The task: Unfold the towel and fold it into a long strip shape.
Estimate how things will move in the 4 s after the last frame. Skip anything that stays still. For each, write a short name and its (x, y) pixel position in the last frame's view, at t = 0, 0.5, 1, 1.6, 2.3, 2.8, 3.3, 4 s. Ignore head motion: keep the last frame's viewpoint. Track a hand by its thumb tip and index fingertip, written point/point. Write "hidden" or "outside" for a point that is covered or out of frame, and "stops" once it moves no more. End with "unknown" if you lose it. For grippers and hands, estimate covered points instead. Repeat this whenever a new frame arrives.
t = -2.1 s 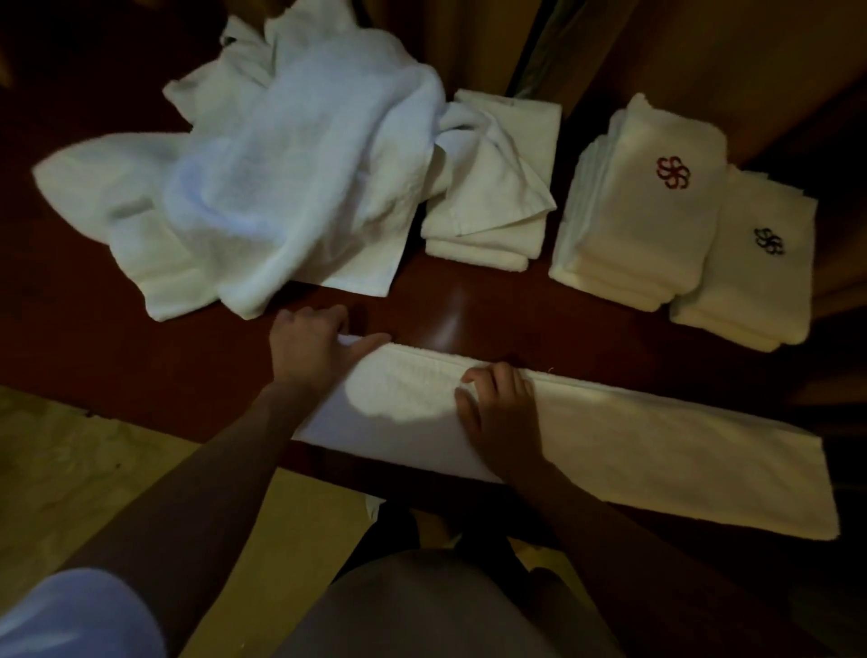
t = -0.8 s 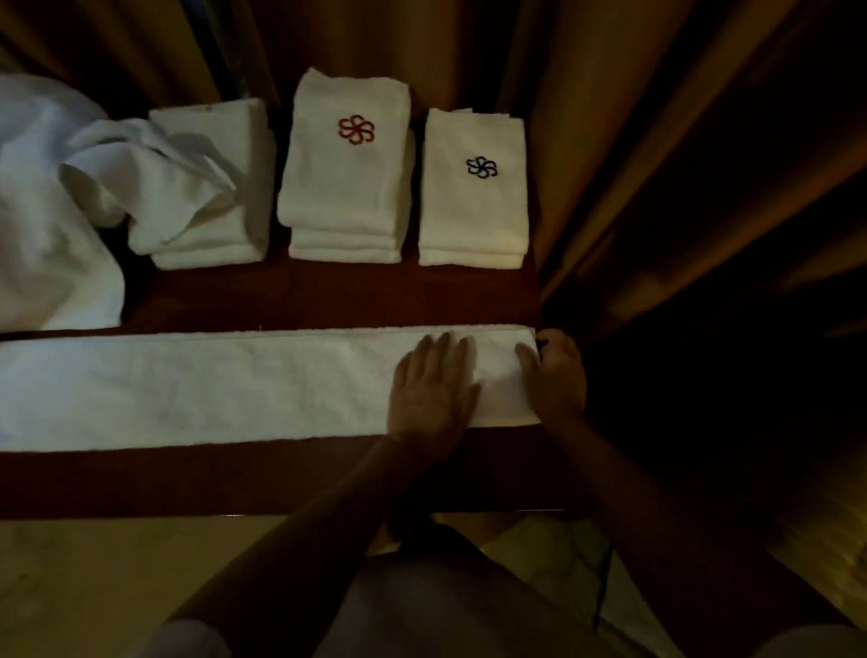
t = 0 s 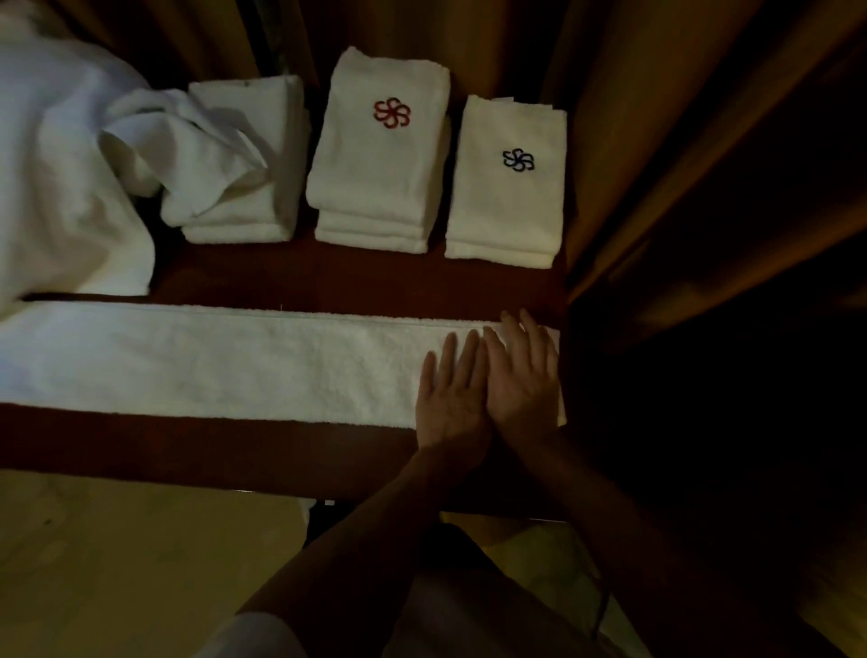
white towel with purple flower: (278, 366) (285, 366) (277, 363) (303, 376) (310, 385) (302, 384) (292, 384) (265, 380)
left hand: (501, 400)/(484, 341) (441, 378)/(438, 343) (361, 356)/(356, 324) (262, 318)/(268, 309) (228, 344)/(236, 320) (178, 339)/(180, 317) (85, 318)/(74, 337) (29, 351)/(67, 360)
right hand: (491, 348)/(494, 326) (496, 364)/(504, 345) (407, 354)/(416, 325) (395, 377)/(414, 342) (331, 378)/(345, 340) (200, 369)/(232, 337) (206, 381)/(232, 343) (183, 374)/(218, 334)

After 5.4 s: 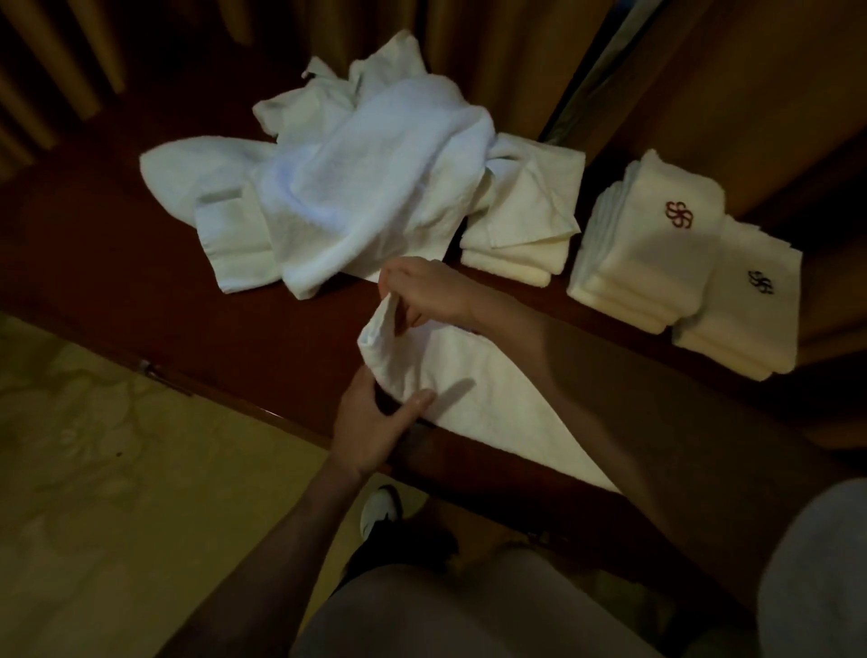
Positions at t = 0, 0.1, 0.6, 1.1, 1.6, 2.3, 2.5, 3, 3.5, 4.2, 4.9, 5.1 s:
white towel with purple flower: (522, 414) (530, 413) (599, 437) (614, 435) (616, 438) (623, 439) (621, 436) (607, 434) (609, 435) (602, 437) (619, 445) (629, 451)
left hand: (431, 385)/(407, 356) (447, 388)/(414, 371) (474, 399)/(453, 390) (488, 410)/(467, 367) (496, 428)/(487, 363) (542, 354)/(545, 355) (543, 350)/(542, 357) (529, 367)/(507, 352) (539, 373)/(529, 331) (509, 370)/(496, 334) (637, 450)/(622, 396) (641, 435)/(607, 393)
right hand: (391, 281)/(386, 302) (393, 278)/(395, 297) (545, 313)/(565, 310) (627, 394)/(666, 364) (617, 426)/(631, 413) (616, 424)/(632, 410) (617, 424)/(634, 411) (620, 425)/(642, 409) (622, 424)/(649, 401) (593, 432)/(621, 413) (758, 490)/(782, 505) (784, 486)/(781, 488)

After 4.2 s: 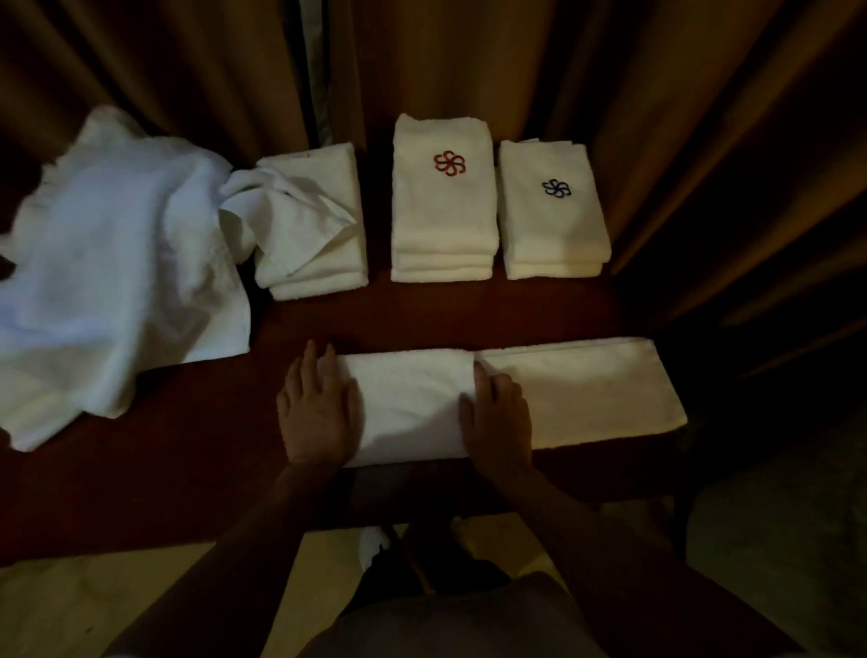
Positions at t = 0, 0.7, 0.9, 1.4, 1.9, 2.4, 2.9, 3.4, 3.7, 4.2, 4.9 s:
white towel with purple flower: (467, 400) (488, 398) (492, 400) (454, 398) (409, 390) (405, 395) (404, 389) (402, 391) (414, 396) (434, 410) (536, 358)
left hand: (351, 384)/(330, 354) (496, 399)/(466, 355) (485, 387)/(454, 358) (446, 392)/(440, 366) (335, 420)/(338, 393) (349, 376)/(307, 368) (320, 384)/(317, 375) (322, 388)/(305, 368) (329, 366)/(321, 384) (393, 394)/(373, 418) (514, 331)/(497, 325)
right hand: (459, 399)/(479, 368) (629, 375)/(660, 375) (639, 363)/(645, 363) (491, 317)/(489, 296) (315, 382)/(335, 378) (434, 366)/(451, 340) (447, 371)/(457, 342) (443, 374)/(441, 339) (441, 377)/(452, 354) (436, 397)/(467, 373) (559, 331)/(558, 328)

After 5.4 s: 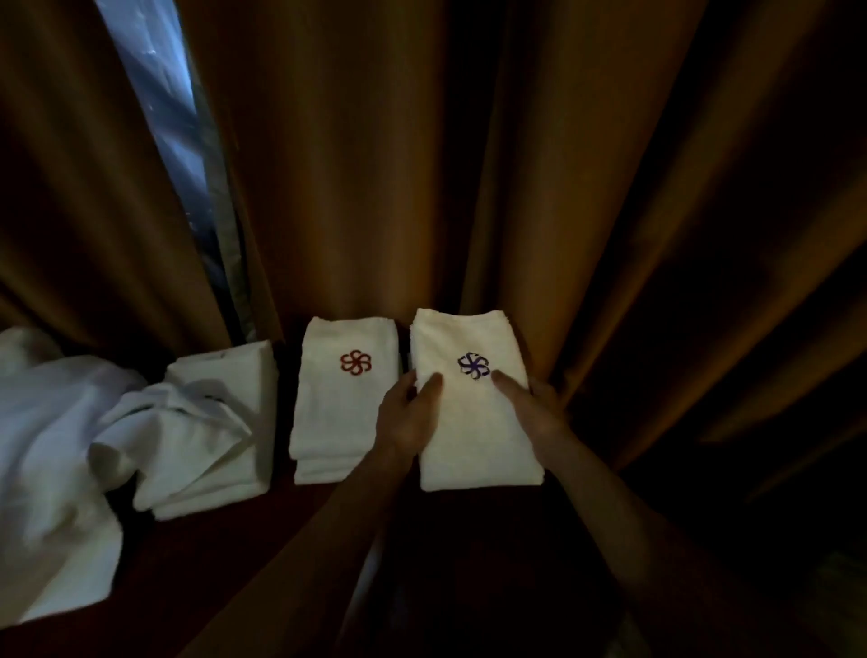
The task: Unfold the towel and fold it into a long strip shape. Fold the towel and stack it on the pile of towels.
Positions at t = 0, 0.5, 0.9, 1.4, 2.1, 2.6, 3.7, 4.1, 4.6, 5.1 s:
white towel with purple flower: (474, 400) (463, 376) (460, 376) (461, 381) (454, 386) stops
white towel with red flower: (163, 434) (163, 434) (163, 434) (163, 434) (163, 434) (142, 424) outside outside outside outside
left hand: (439, 371)/(435, 369) (429, 351)/(424, 351) (429, 355)/(404, 335) (433, 367)/(421, 344) (319, 373)/(318, 371) (79, 446)/(45, 412) outside outside outside outside
right hand: (493, 370)/(497, 370) (484, 353)/(489, 353) (478, 359)/(490, 352) (484, 357)/(485, 349) (355, 352)/(342, 346) (134, 452)/(175, 388) outside outside outside (30, 442)/(27, 441)

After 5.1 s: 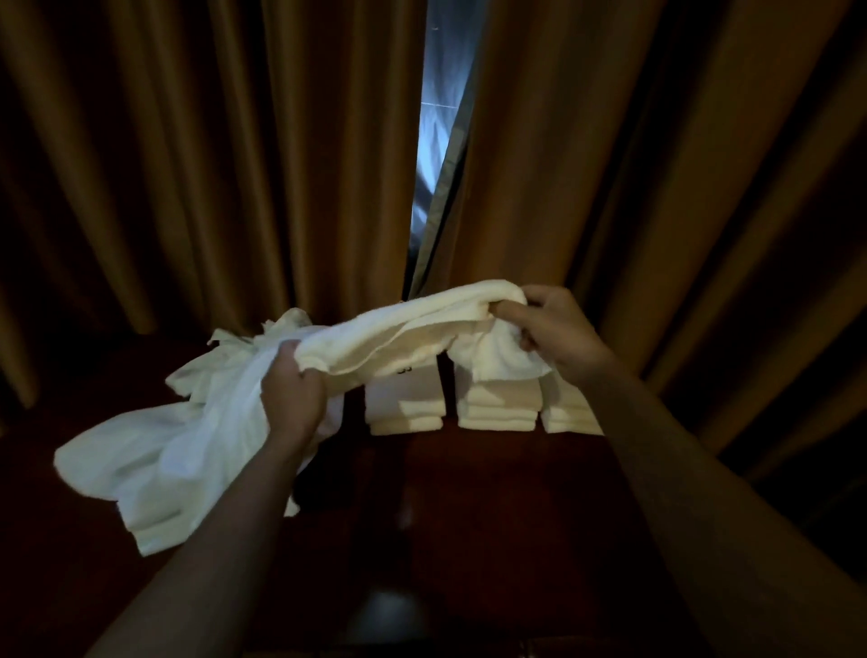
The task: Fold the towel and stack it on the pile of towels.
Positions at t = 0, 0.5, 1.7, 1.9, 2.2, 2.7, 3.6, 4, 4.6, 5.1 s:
white towel with red flower: (406, 332) (471, 367) (475, 543) (480, 545) (484, 539) (471, 544) (487, 565) (461, 549) (445, 556) (472, 560)
left hand: (306, 363)/(305, 344) (388, 395)/(387, 356) (412, 466)/(393, 490) (425, 462)/(408, 492) (452, 469)/(437, 466) (518, 635)/(485, 569) (365, 521)/(352, 508) (306, 508)/(291, 518) (311, 494)/(277, 514) (290, 495)/(289, 520)
right hand: (496, 304)/(492, 304) (562, 351)/(576, 339) (599, 486)/(612, 507) (603, 486)/(618, 509) (616, 480)/(620, 491) (606, 553)/(656, 540) (510, 560)/(511, 552) (446, 575)/(462, 524) (463, 591)/(455, 543) (509, 593)/(505, 529)

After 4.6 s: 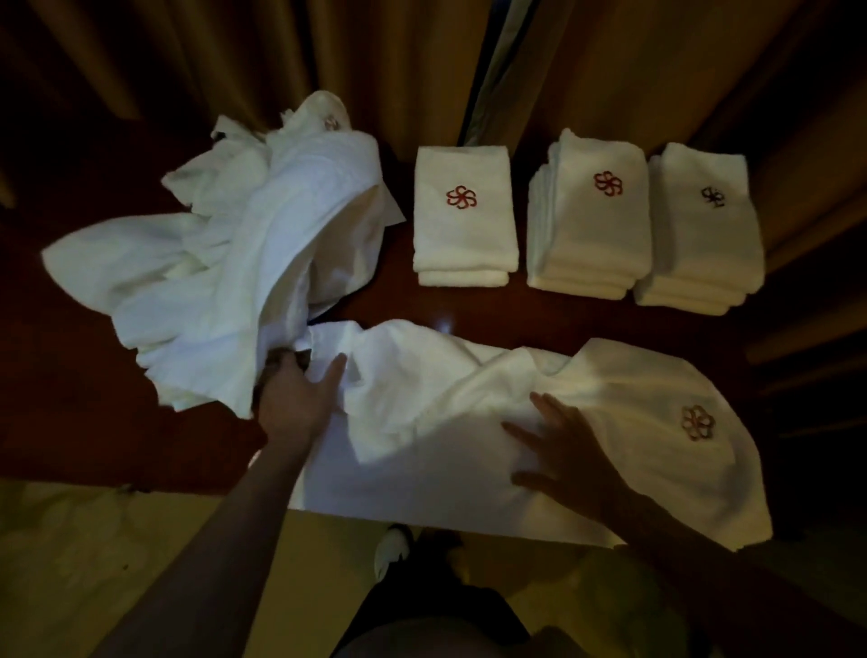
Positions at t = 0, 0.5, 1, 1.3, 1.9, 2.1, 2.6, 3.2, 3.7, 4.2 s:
white towel with red flower: (494, 434) (523, 441) (513, 421) (500, 420) (496, 418) (518, 421) (534, 428) (546, 424) (585, 421) (582, 419)
left hand: (344, 354)/(307, 367) (320, 350)/(321, 374) (353, 363)/(305, 330) (304, 348)/(291, 350) (464, 381)/(409, 342) (549, 400)/(514, 341) (586, 371)/(499, 336) (653, 441)/(617, 386) (706, 337)/(708, 321) (728, 391)/(690, 375)
right hand: (510, 469)/(505, 418) (560, 477)/(564, 411) (537, 377)/(548, 323) (532, 375)/(543, 304) (584, 379)/(583, 316) (654, 345)/(680, 307) (653, 345)/(657, 330) (710, 390)/(723, 377) (708, 419)/(729, 404) (749, 421)/(732, 423)

